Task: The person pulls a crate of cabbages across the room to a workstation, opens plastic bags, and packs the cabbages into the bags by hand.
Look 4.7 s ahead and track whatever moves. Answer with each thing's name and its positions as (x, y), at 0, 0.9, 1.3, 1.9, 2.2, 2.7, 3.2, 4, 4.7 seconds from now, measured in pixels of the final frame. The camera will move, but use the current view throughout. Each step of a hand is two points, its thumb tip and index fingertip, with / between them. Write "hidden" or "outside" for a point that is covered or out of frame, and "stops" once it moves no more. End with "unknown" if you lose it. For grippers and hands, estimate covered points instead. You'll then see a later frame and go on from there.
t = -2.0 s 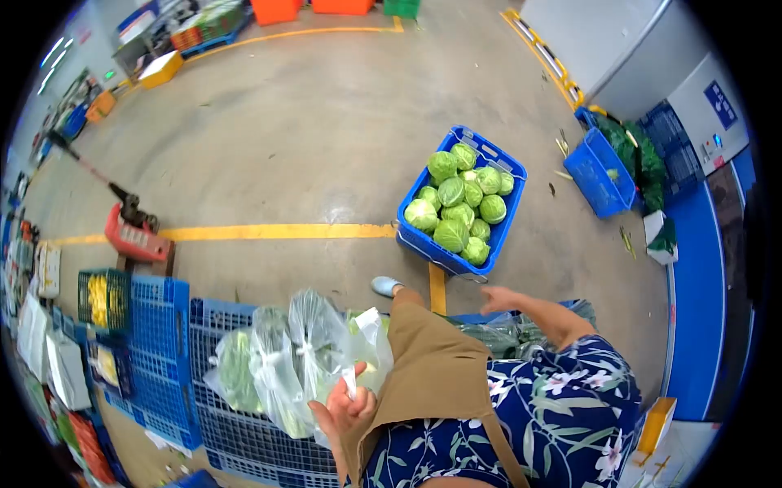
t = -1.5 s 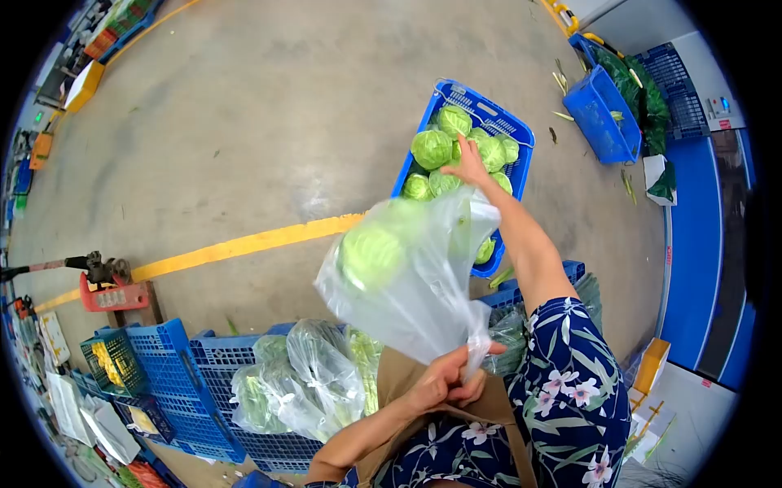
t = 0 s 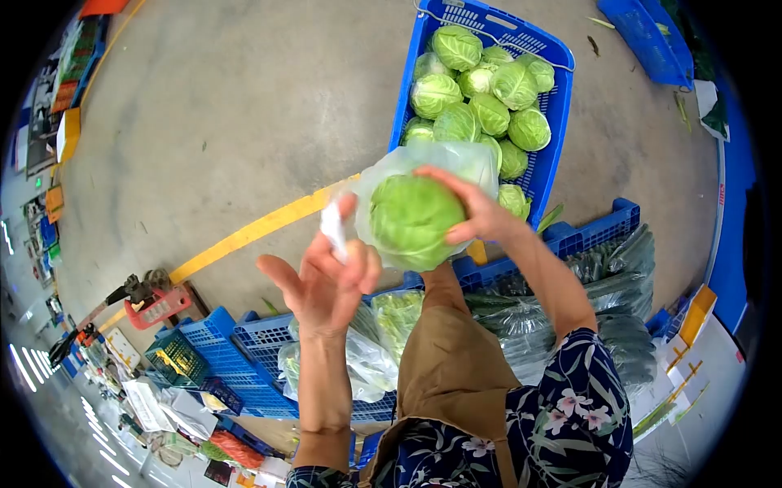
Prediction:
translucent plastic bag: (430, 183) (414, 199) (401, 192) (410, 192) (413, 195) (412, 204) (414, 207) (416, 202) (419, 201)
green cabbage: (415, 220) (390, 223) (385, 212) (388, 209) (396, 216) (394, 230) (397, 235) (396, 230) (402, 231)
left hand: (253, 260)/(352, 197) (272, 227)/(347, 198) (255, 219)/(324, 186) (249, 222)/(301, 185) (270, 221)/(322, 190) (273, 235)/(320, 211) (283, 239)/(326, 217) (274, 238)/(315, 214) (283, 234)/(324, 211)
right hand: (448, 238)/(419, 176) (374, 181)/(365, 169) (363, 162)/(361, 161) (392, 165)/(392, 171) (412, 180)/(405, 160) (395, 190)/(384, 174) (404, 201)/(387, 197) (368, 179)/(376, 173) (389, 185)/(390, 172)

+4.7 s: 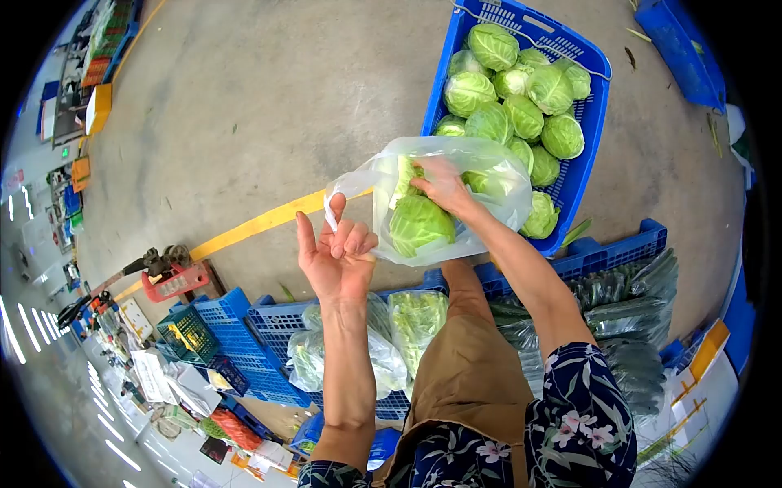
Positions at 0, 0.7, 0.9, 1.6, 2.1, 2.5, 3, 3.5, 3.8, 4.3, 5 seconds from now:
translucent plastic bag: (442, 198) (451, 201) (455, 204) (509, 205) (382, 275) (384, 270) (400, 272) (432, 261) (450, 247) (454, 215) (452, 199)
green cabbage: (420, 226) (436, 232) (436, 235) hidden hidden hidden hidden (428, 280) (436, 277) (448, 241) (450, 225)
green cabbage: (487, 124) (487, 124) (487, 124) (487, 124) (487, 124) (487, 124) (487, 124) (487, 124) (487, 124) (486, 122) (504, 107)
pale green cabbage: hidden hidden hidden (442, 200) (337, 272) (350, 247) (354, 247) (378, 235) (388, 226) (406, 192) (404, 178)
torn cabbage leaf scraps: hidden hidden (465, 201) (493, 237) (464, 322) (460, 311) (404, 330) (410, 330) (398, 327) (390, 335) (386, 327)
left hand: (296, 218)/(339, 197) (307, 222)/(348, 204) (311, 225)/(352, 206) (477, 236)/(467, 222) (409, 281)/(410, 269) (422, 271)/(442, 269) (388, 285)/(420, 284) (397, 286)/(419, 285) (378, 278)/(390, 294) (399, 289)/(416, 280) (393, 277)/(410, 251)
right hand: (414, 180)/(416, 166) (441, 179)/(444, 171) (456, 167)/(453, 161) (491, 222)/(473, 218) (467, 262)/(461, 265) (436, 303)/(436, 287) (377, 360)/(398, 314) (405, 329)/(408, 310) (432, 339)/(436, 290) (472, 122)/(514, 104) (533, 107)/(528, 100)

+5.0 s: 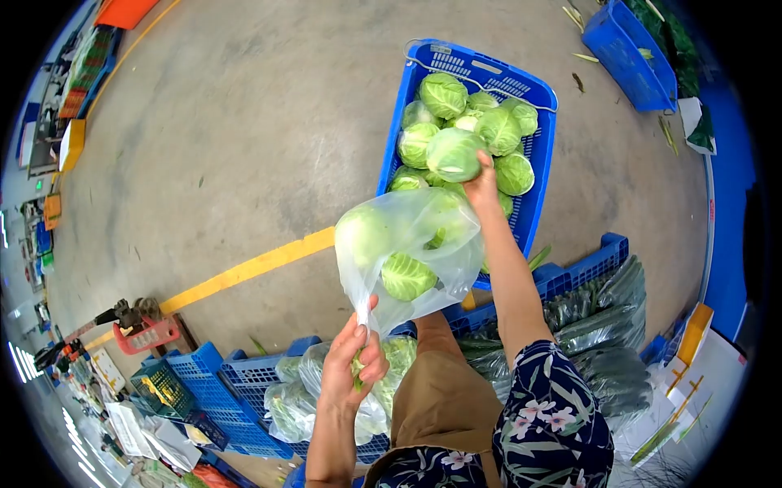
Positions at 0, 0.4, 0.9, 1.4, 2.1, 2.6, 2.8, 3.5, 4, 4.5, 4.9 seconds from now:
translucent plastic bag: (407, 253) (408, 235) (432, 225) (422, 215) (433, 228) (426, 217) (426, 216) (416, 220) (424, 220) (432, 221) (426, 225)
green cabbage: (455, 155) (455, 285) (429, 257) (425, 249) (428, 246) (430, 244) (428, 243) (421, 243) (427, 243) stops
green cabbage: (497, 131) (497, 131) (497, 131) (501, 132) (399, 256) (392, 266) (390, 266) (386, 267) (390, 267) (395, 272) (391, 275)
green cabbage: (513, 173) (513, 173) (513, 173) (513, 173) (513, 173) (512, 172) (512, 173) (510, 179) (509, 195) (505, 176) (508, 176)
pale green cabbage: (363, 237) (364, 235) (376, 221) (372, 209) (381, 224) (377, 215) (378, 212) (366, 214) (378, 211) (386, 213) (378, 220)
torn cabbage leaf scraps: (358, 371) (372, 333) (364, 340) (364, 336) (359, 343) (355, 330) (351, 327) (347, 327) (356, 323) (366, 326) (361, 328)
left hand: (360, 326)/(373, 301) (380, 286)/(394, 252) (376, 297)/(386, 263) (376, 299)/(386, 266) (368, 302)/(376, 266) (364, 299)/(375, 264) (359, 300)/(372, 266) (356, 294)/(367, 260) (364, 290)/(369, 254) (373, 289)/(378, 255) (368, 295)/(372, 260)
right hand: (481, 154)/(476, 146) (493, 257)/(434, 233) (500, 173)/(493, 158) (490, 125)/(521, 116) (411, 284)/(408, 242) (505, 182)/(515, 139) (505, 184)/(508, 148) (499, 188)/(508, 155) (510, 196)/(528, 176) (496, 184)/(525, 163) (506, 174)/(530, 165)

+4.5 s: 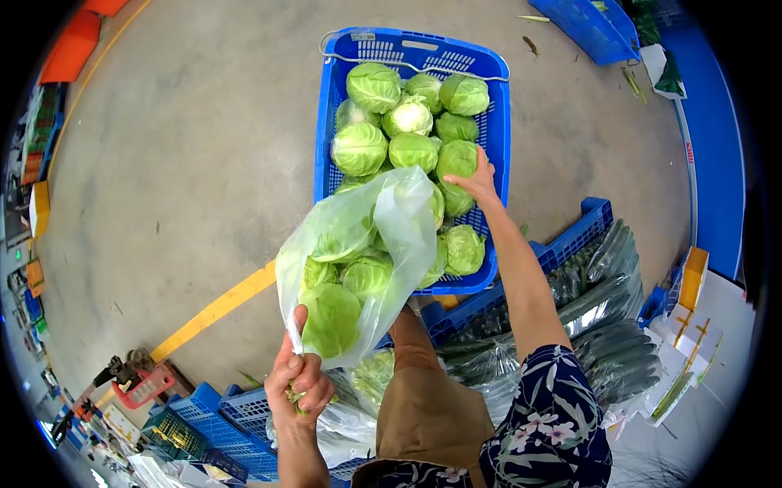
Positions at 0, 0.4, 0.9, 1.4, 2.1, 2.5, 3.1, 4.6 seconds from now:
translucent plastic bag: (354, 259) (349, 264) (329, 273) (327, 290) (345, 296) (317, 416) (356, 487) outside
green cabbage: (368, 279) (362, 285) (341, 292) hidden hidden hidden hidden hidden
green cabbage: (329, 320) (323, 325) (302, 329) (277, 375) hidden hidden hidden outside
green cabbage: (459, 163) (463, 163) (500, 204) (406, 261) (417, 286) (394, 381) (365, 479) outside
pale green cabbage: (296, 262) (290, 270) (270, 280) (244, 323) (290, 291) hidden hidden hidden
torn cabbage leaf scraps: (296, 398) (294, 397) (297, 393) (302, 407) hidden hidden hidden outside
left hand: (292, 358)/(298, 311) (292, 362)/(296, 316) (299, 360)/(300, 307) (302, 383)/(301, 327) (331, 417)/(330, 385) (313, 469)/(304, 456) outside outside
right hand: (449, 177)/(480, 146) (458, 163)/(486, 147) (527, 215)/(500, 195) (433, 283)/(424, 233) (480, 216)/(481, 218) (327, 361)/(333, 360) (358, 470)/(355, 465) outside

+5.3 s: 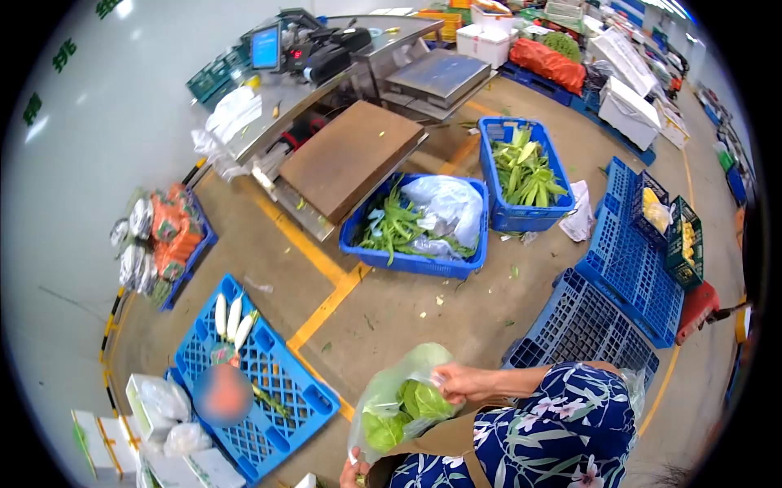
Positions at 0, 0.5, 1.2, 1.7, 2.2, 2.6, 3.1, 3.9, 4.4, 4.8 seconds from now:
translucent plastic bag: (403, 403) (364, 322) (312, 188) (319, 139) (325, 147) (317, 125) (325, 147) stops
green cabbage: (384, 428) (335, 339) (278, 184) (293, 138) (303, 155) (292, 127) (298, 158) stops
green cabbage: (426, 399) (383, 314) (313, 168) (320, 122) (332, 142) (314, 116) (334, 150) stops
torn cabbage leaf scraps: outside (288, 377) (230, 176) (261, 128) (277, 135) (261, 110) (281, 142) (277, 176) hidden hidden
left hand: (358, 468)/(366, 470) (285, 356)/(297, 352) (236, 160)/(247, 155) (265, 116)/(273, 114) (283, 123)/(294, 123) (265, 98)/(275, 95) (285, 131)/(294, 131) (284, 162)/(288, 165) (378, 171)/(385, 176) (327, 188)/(329, 194)
right hand: (440, 395)/(433, 388) (388, 294)/(385, 284) (325, 133)/(324, 128) (329, 99)/(328, 95) (336, 123)/(337, 119) (324, 87)/(323, 84) (347, 141)/(347, 139) (338, 148)/(344, 137) (347, 144)/(352, 136) (329, 161)/(329, 160)

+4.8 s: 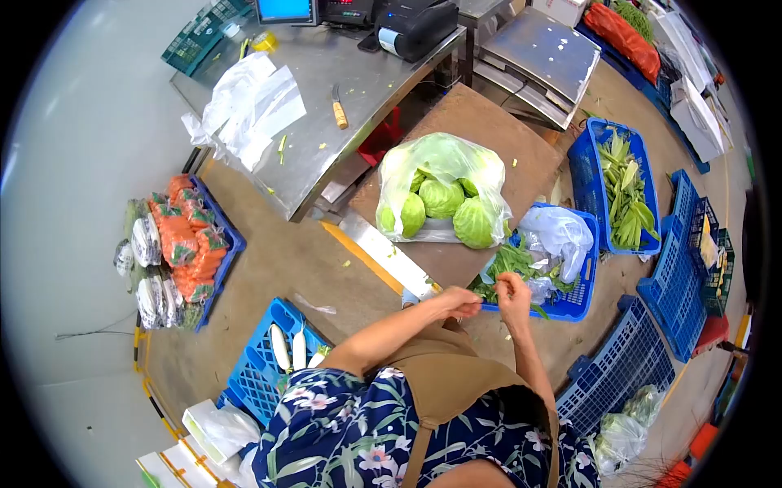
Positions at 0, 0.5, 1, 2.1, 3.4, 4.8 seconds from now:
left hand: (478, 296)/(479, 302) (375, 318)/(380, 320) (283, 310)/(288, 310) (350, 214)/(355, 214) (385, 198)/(384, 189) (413, 158)/(434, 140)
right hand: (502, 282)/(501, 278) (420, 278)/(417, 274) (309, 273)/(306, 269) (413, 211)/(431, 214) (429, 160)/(455, 164) (433, 174)/(468, 174)

